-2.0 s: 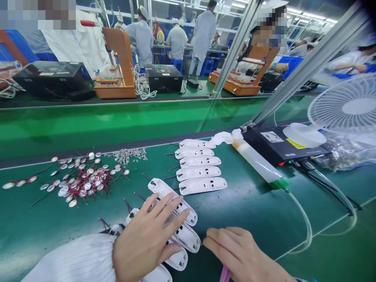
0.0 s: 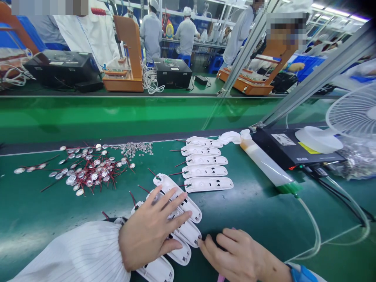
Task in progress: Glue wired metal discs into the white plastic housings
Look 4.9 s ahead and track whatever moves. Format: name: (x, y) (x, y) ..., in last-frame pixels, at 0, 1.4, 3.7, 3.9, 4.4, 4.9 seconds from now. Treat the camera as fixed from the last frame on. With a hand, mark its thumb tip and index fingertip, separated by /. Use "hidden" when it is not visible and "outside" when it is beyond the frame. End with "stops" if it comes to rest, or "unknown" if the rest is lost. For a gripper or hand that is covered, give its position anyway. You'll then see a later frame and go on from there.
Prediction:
pink tweezers: (221, 278) (212, 252) hidden outside outside outside
right hand: (215, 254)/(200, 246) (215, 232)/(204, 239) unknown

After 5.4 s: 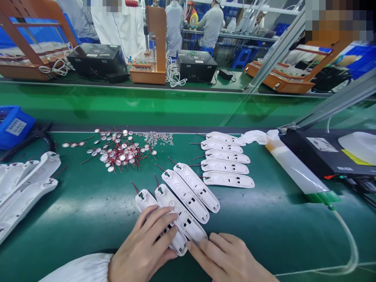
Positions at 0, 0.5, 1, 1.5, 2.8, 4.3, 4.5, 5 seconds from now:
pink tweezers: (216, 268) (234, 255) (239, 213) (244, 209) hidden (240, 214) (244, 208) (247, 206)
left hand: (176, 242)/(180, 233) (173, 245)/(178, 231) (156, 152)/(157, 154) (162, 144)/(160, 141) (201, 244)/(192, 239) (167, 191)/(178, 184) (153, 150)/(155, 151) (156, 140)/(154, 137)
right hand: (201, 264)/(186, 246) (217, 232)/(206, 219) (231, 211)/(218, 205) (235, 207)/(221, 201) (226, 253)/(208, 251) (227, 212)/(222, 202) (236, 209)/(226, 196) (237, 208)/(230, 196)

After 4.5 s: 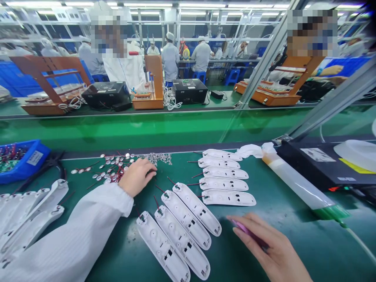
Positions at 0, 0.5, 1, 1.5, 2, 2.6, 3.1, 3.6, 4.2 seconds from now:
pink tweezers: (244, 230) (246, 227) (245, 226) (243, 226) (242, 225) (244, 224) (241, 253) outside (214, 269)
left hand: (154, 172)/(156, 172) (157, 161)/(155, 158) (158, 161)/(156, 159) (156, 162)/(154, 161) (158, 157)/(157, 156) (166, 156)/(166, 159) (202, 270)/(198, 279) (197, 245)/(201, 227) (197, 228)/(203, 211)
right hand: (235, 230)/(225, 216) (236, 229)/(229, 217) (237, 230)/(228, 217) (234, 228)/(225, 217) (232, 226)/(224, 216) (235, 225)/(227, 217) (217, 271)/(210, 279) (239, 273)/(219, 264) (220, 254)/(211, 249)

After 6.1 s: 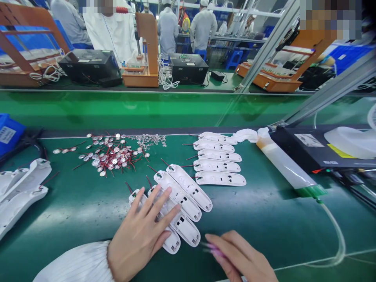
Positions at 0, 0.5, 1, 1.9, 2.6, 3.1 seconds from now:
pink tweezers: (214, 251) hidden hidden (218, 212) (220, 218) (207, 223)
left hand: (171, 225)/(182, 206) (173, 226)/(182, 207) (179, 230)/(186, 206) (188, 202)/(202, 190) (192, 204)/(202, 189) unknown

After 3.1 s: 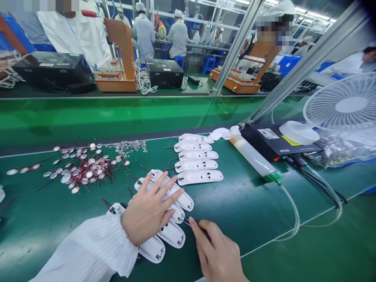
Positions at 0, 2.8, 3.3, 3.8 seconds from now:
pink tweezers: (190, 224) hidden hidden (186, 255)

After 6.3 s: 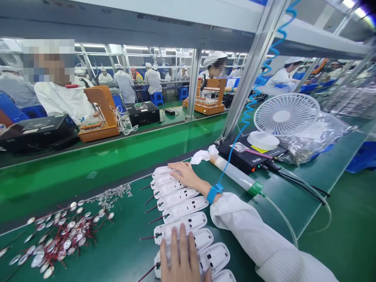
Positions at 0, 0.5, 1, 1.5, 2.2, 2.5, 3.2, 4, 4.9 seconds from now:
glue syringe with green cap: (235, 174) (235, 174) (234, 171) (237, 156) (265, 148) (301, 132) (194, 140) (190, 148) (187, 149)
crumpled white cloth: (200, 157) (200, 157) (200, 157) (198, 153) (207, 152) stops
right hand: (169, 175)/(168, 168) (219, 166)/(211, 172) (227, 168)/(217, 172) (224, 148)/(221, 149) (237, 141)/(239, 147) (250, 127)/(252, 129) (176, 145)/(178, 154) (169, 155)/(170, 157) (168, 158)/(172, 162)

